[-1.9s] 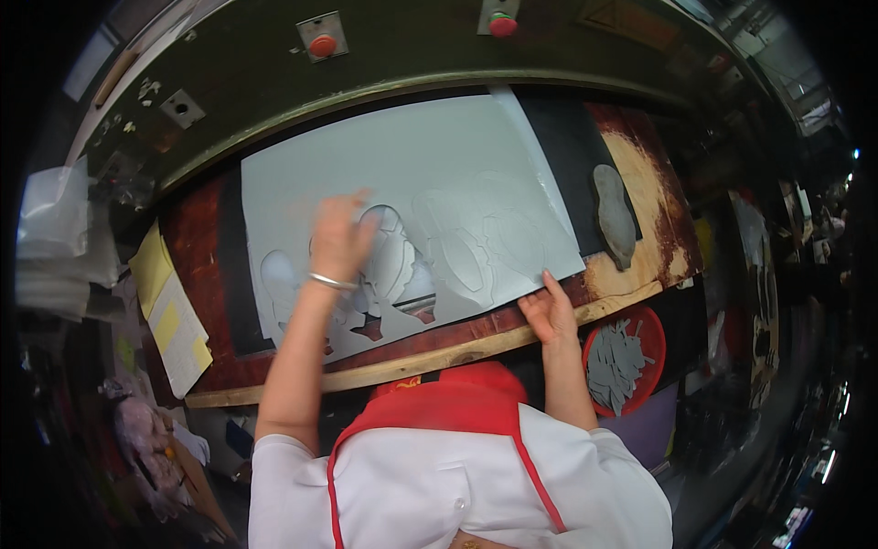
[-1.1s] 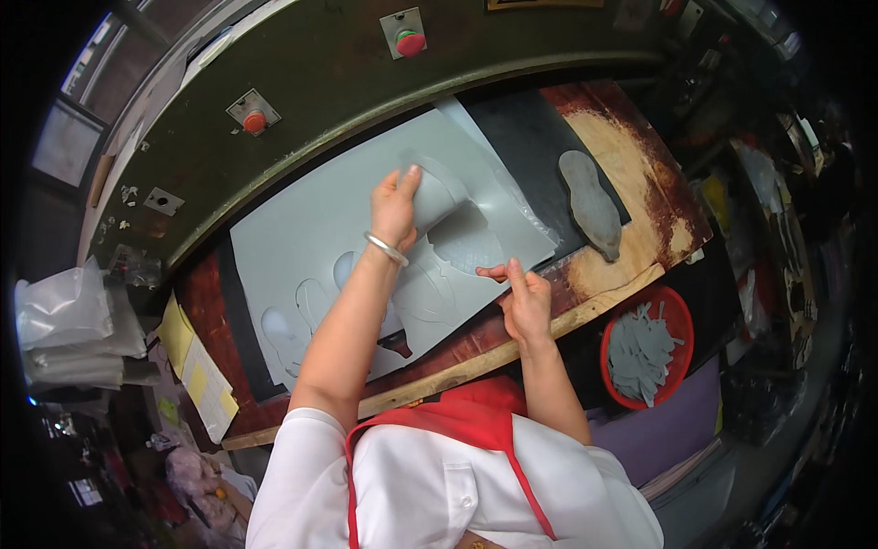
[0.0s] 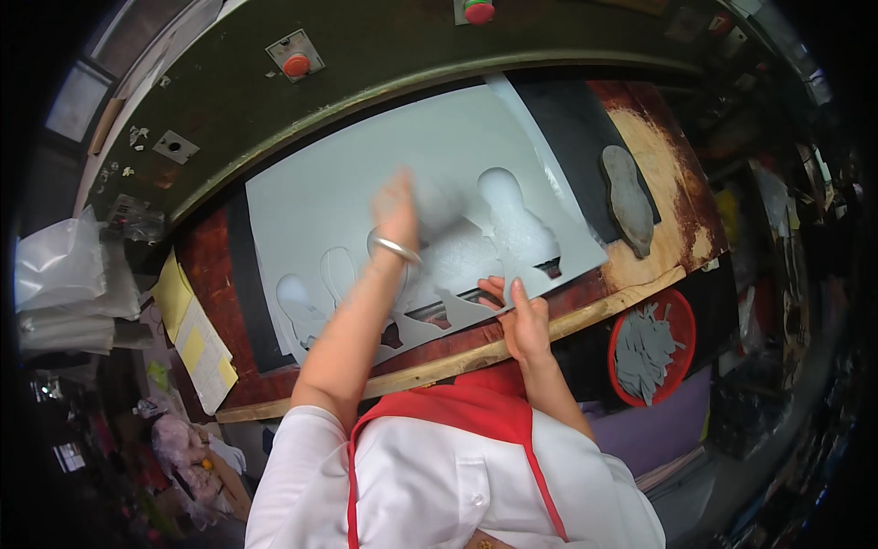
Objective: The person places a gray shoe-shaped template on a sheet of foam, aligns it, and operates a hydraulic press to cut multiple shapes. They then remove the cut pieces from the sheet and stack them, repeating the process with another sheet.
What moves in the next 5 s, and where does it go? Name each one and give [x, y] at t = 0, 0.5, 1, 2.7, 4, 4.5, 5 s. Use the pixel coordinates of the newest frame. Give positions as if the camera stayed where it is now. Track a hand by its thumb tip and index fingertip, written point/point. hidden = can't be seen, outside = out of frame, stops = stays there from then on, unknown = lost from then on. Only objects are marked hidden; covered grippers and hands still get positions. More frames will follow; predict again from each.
stack of gray die-cut shoe pieces: [432, 206] [245, 136] [320, 250] [345, 276] [250, 247] [290, 323] [323, 312]
left hand: [408, 177]/[408, 175] [215, 141]/[227, 164] [329, 293]/[338, 272] [330, 306]/[346, 278] [222, 253]/[218, 248] [289, 352]/[283, 331] [335, 351]/[337, 331]
right hand: [517, 279]/[494, 276] [498, 314]/[485, 305] [408, 308]/[417, 309] [388, 320]/[397, 294] [359, 331]/[364, 293] [368, 342]/[363, 298] [377, 344]/[357, 291]

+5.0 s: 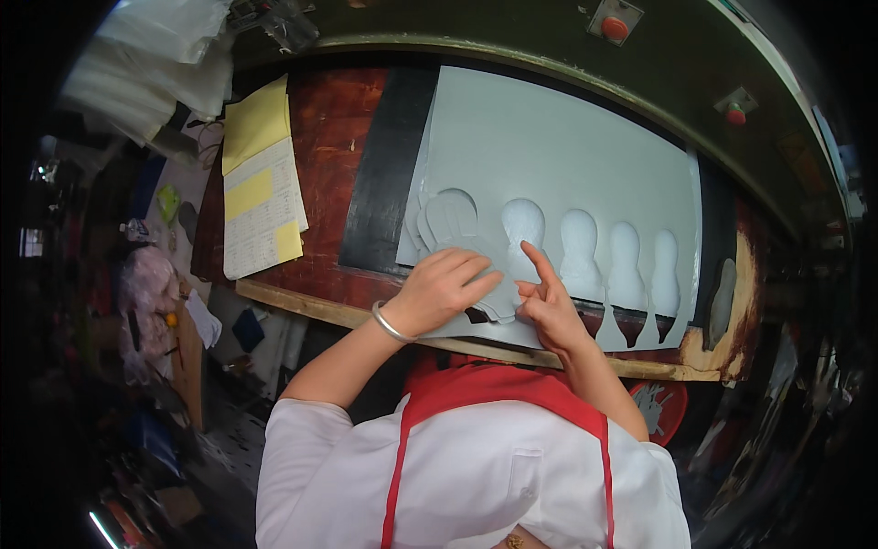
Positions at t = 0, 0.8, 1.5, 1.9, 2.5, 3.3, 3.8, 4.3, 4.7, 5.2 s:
stack of gray die-cut shoe pieces: [460, 240] [509, 169] [544, 199] [537, 207] [503, 219] [458, 224] [461, 247] [481, 253] [471, 276] [481, 296]
large gray foam sheet: [565, 192] [586, 206] stops
left hand: [469, 290]/[494, 273] [519, 182]/[488, 131] [542, 217]/[511, 173] [528, 187]/[519, 183] [502, 227]/[493, 212] [466, 263]/[429, 231] [457, 262]/[425, 227] [477, 266]/[453, 236] [463, 275]/[450, 250] [485, 290]/[465, 259]
right hand: [524, 307]/[521, 244] [524, 198]/[537, 169] [555, 216]/[564, 195] [550, 188]/[541, 197] [522, 218]/[511, 217] [473, 240]/[478, 204] [492, 269]/[475, 227] [486, 267]/[506, 245] [504, 275]/[492, 267] [520, 261]/[513, 279]

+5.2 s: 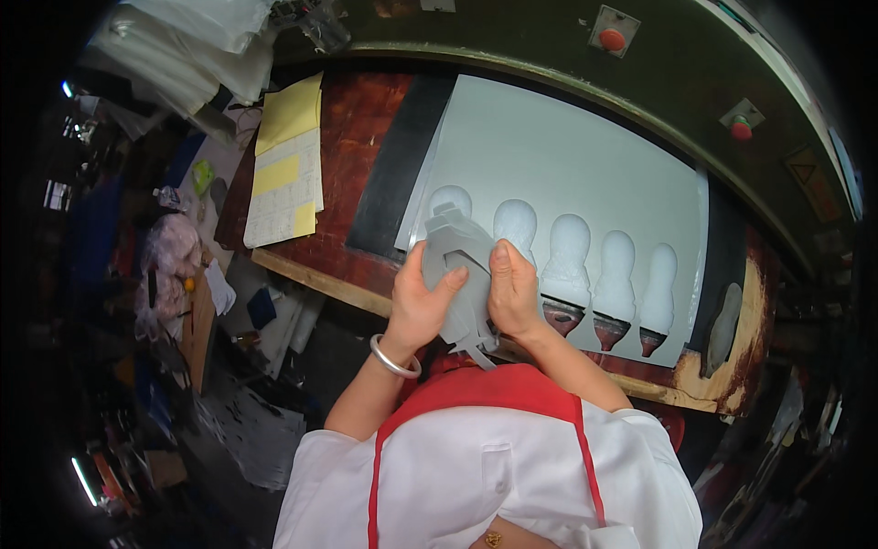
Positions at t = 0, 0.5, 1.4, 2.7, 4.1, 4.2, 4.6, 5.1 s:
stack of gray die-cut shoe pieces: [460, 279] [452, 325] [445, 339] [443, 243] [472, 235] [474, 239] [463, 245] [446, 244]
left hand: [463, 273]/[450, 244] [446, 332]/[460, 310] [425, 335]/[450, 322] [387, 208]/[409, 204] [489, 283]/[468, 248] [497, 289]/[471, 260] [464, 247]/[464, 248] [433, 224]/[445, 226]
right hand: [496, 247]/[492, 268] [480, 270]/[482, 299] [475, 298]/[470, 316] [523, 272]/[521, 269] [568, 210]/[549, 205] [563, 212]/[545, 207] [540, 201]/[521, 204] [530, 213]/[533, 238]

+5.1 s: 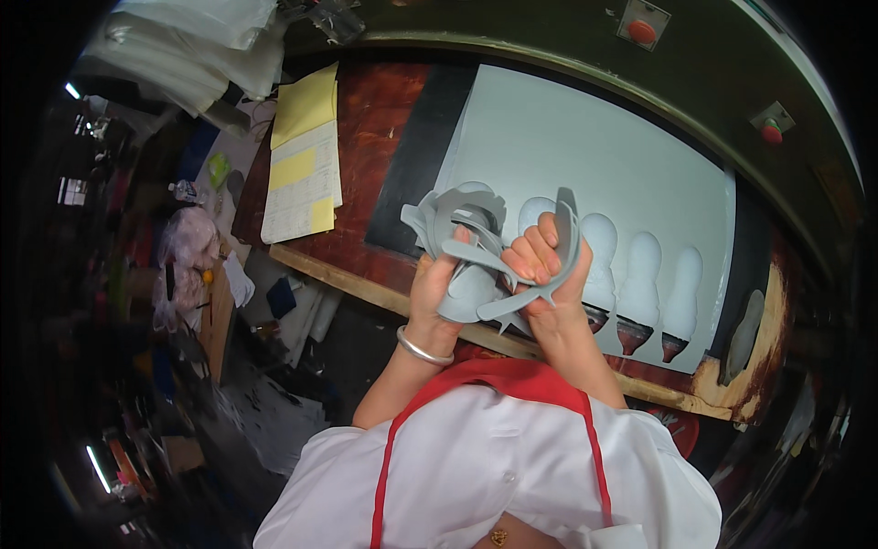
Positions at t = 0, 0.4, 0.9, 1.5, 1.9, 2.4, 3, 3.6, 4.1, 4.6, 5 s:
stack of gray die-cut shoe pieces: [469, 247] [481, 270] [486, 288] [500, 306] [478, 318] [487, 288] [492, 305] [488, 306] [490, 353] [497, 343] [486, 347]
small gray foam offcut: hidden hidden hidden [541, 303] [659, 250] [729, 310] stops
gray leaf-shaped foam offcut: hidden hidden hidden hidden hidden hidden hidden hidden [574, 352] [556, 333] [557, 345]
left hand: [455, 226]/[468, 228] [488, 267]/[492, 271] [482, 288]/[488, 271] [494, 322]/[502, 283] [463, 333]/[471, 283] [478, 305]/[485, 275] [494, 341]/[498, 311] [495, 334]/[499, 314] [481, 396]/[494, 364] [494, 378]/[506, 342] [494, 382]/[507, 360]
right hand: [557, 217]/[560, 244] [613, 207]/[589, 261] [580, 205]/[612, 192] [537, 346]/[548, 365] [699, 259]/[697, 282] [503, 330]/[533, 294] [516, 326]/[504, 317] [498, 361]/[539, 341] [596, 338]/[624, 346] [550, 292]/[541, 316] [513, 354]/[539, 339]

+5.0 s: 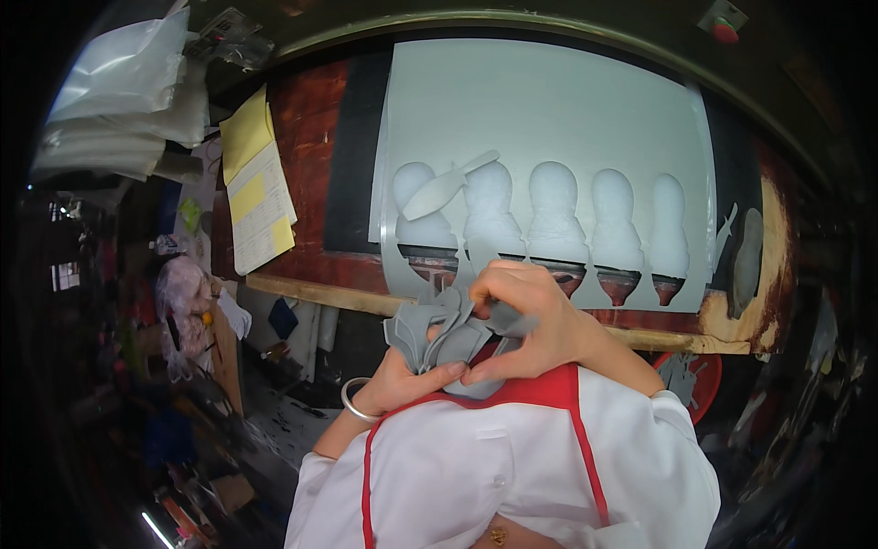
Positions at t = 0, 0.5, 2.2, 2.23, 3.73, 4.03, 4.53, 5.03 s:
stack of gray die-cut shoe pieces: [442, 334] [452, 355] [220, 172] [225, 171] [182, 188] [254, 151] [305, 161] [311, 153]
gray leaf-shaped foam offcut: [510, 320] [596, 288] [642, 233] stops
left hand: [461, 367]/[473, 341] [464, 400]/[473, 376] [213, 180]/[205, 153] [217, 177]/[212, 148] [187, 174]/[199, 167] [246, 162]/[259, 132] [266, 167]/[278, 153] [296, 152]/[294, 126]
right hand: [466, 337]/[494, 315] [632, 198]/[615, 239] [264, 200]/[247, 132] [260, 202]/[250, 144] outside [320, 119]/[325, 122] [311, 122]/[304, 134] [301, 166]/[301, 156]

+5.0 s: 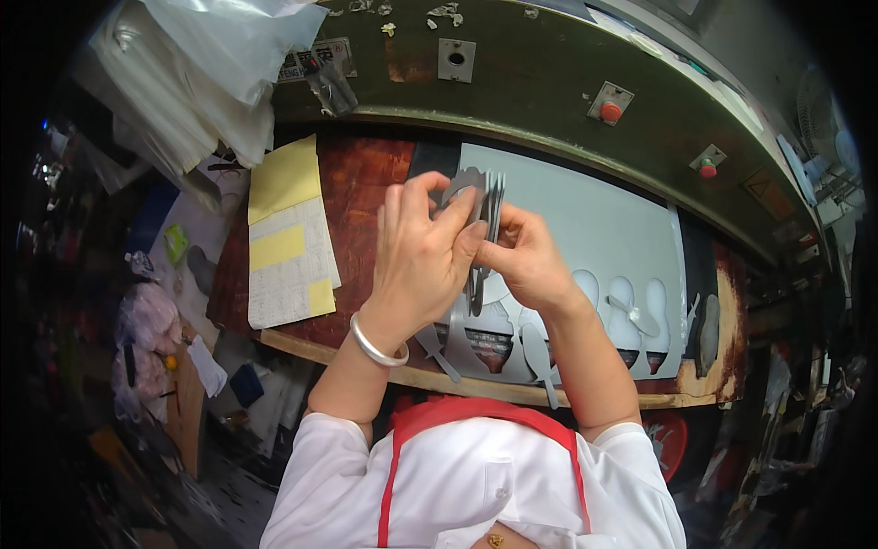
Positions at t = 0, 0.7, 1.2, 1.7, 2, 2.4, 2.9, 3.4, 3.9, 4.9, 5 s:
stack of gray die-cut shoe pieces: [477, 226] [501, 226] [476, 226] [400, 274] [341, 174] [367, 220] [366, 224] [384, 239] [404, 218] [371, 220] [374, 206]
left hand: [472, 221]/[464, 196] [457, 263]/[457, 253] [437, 282]/[429, 240] [389, 241]/[389, 229] [333, 167]/[330, 147] [376, 266]/[397, 250] [367, 233]/[367, 220] [358, 210]/[350, 201] [373, 196]/[366, 189] [348, 199]/[345, 186] [381, 242]/[387, 230]
right hand: [462, 234]/[453, 224] [511, 184]/[496, 187] [481, 219]/[460, 202] [470, 248]/[452, 245] [567, 280]/[554, 279] [573, 318]/[565, 316] [522, 296]/[519, 272] [426, 209]/[423, 204] [403, 168]/[408, 167] [554, 268]/[555, 255] [565, 299]/[567, 273]

